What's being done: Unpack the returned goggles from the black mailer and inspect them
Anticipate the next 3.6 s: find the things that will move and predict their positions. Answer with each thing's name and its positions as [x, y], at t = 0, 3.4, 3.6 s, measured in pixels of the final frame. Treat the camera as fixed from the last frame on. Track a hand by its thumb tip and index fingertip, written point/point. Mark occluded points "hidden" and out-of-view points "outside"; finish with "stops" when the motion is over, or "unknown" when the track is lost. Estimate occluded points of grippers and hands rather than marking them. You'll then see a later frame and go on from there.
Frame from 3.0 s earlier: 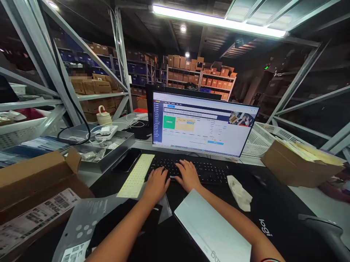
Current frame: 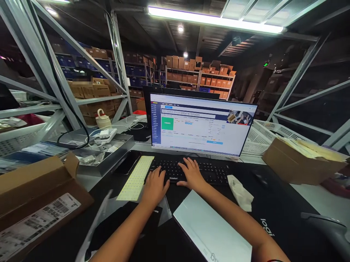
right hand: [179, 180]/[178, 164] outside unknown

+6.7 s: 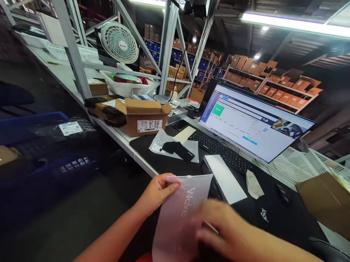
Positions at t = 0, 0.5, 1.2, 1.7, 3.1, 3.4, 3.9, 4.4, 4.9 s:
frosted zip bag with white lettering: [180, 217] [174, 204] [165, 216] [179, 209] [174, 207] [182, 214] [178, 209] stops
left hand: [182, 184]/[180, 187] [172, 207]/[174, 201] [150, 209]/[159, 206] [169, 210]/[175, 202] [147, 203]/[150, 205] [158, 209]/[171, 208] [159, 209]/[168, 211] [157, 207]/[171, 205] [155, 208]/[170, 207]
right hand: [194, 230]/[186, 227] [183, 198]/[181, 198] [192, 205]/[191, 206] [189, 201]/[188, 201] [199, 200]/[197, 196] [191, 204]/[188, 199] [191, 205]/[182, 201] [194, 206]/[182, 205] [197, 211]/[181, 211]

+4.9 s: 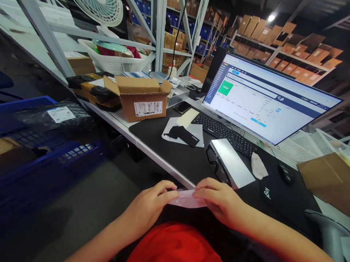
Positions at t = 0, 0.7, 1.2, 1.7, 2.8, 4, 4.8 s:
frosted zip bag with white lettering: [187, 199] [190, 197] [171, 192] [161, 202] [194, 237] [221, 238] [197, 222]
black fabric pouch: [183, 135] [183, 135] [181, 133] hidden [261, 236] [296, 220] [221, 211]
left hand: [163, 195]/[179, 194] [167, 189]/[169, 199] [148, 193]/[160, 188] [140, 201]/[156, 193] [190, 208]/[200, 208] [198, 212]/[213, 208] [199, 200]/[213, 190]
right hand: [207, 198]/[192, 200] [203, 188]/[190, 188] [193, 140]/[194, 140] unknown

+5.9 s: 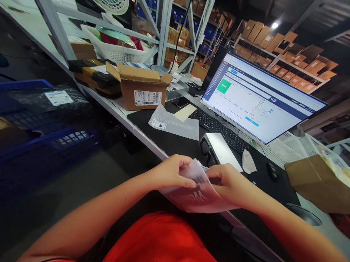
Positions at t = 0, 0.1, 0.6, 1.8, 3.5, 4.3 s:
frosted zip bag with white lettering: [196, 192] [197, 196] [204, 195] [205, 182] [210, 148] [260, 193]
black fabric pouch: hidden hidden hidden [204, 185] [207, 148] [264, 193]
left hand: [197, 189]/[193, 177] [201, 192]/[197, 180] [205, 190]/[205, 187] [194, 160]/[198, 164] [201, 103]/[201, 99] [264, 204]/[272, 198]
right hand: [201, 187]/[205, 194] [201, 190]/[207, 197] [205, 188]/[205, 196] [208, 165]/[207, 168] [213, 202]/[226, 184] [263, 228]/[257, 212]

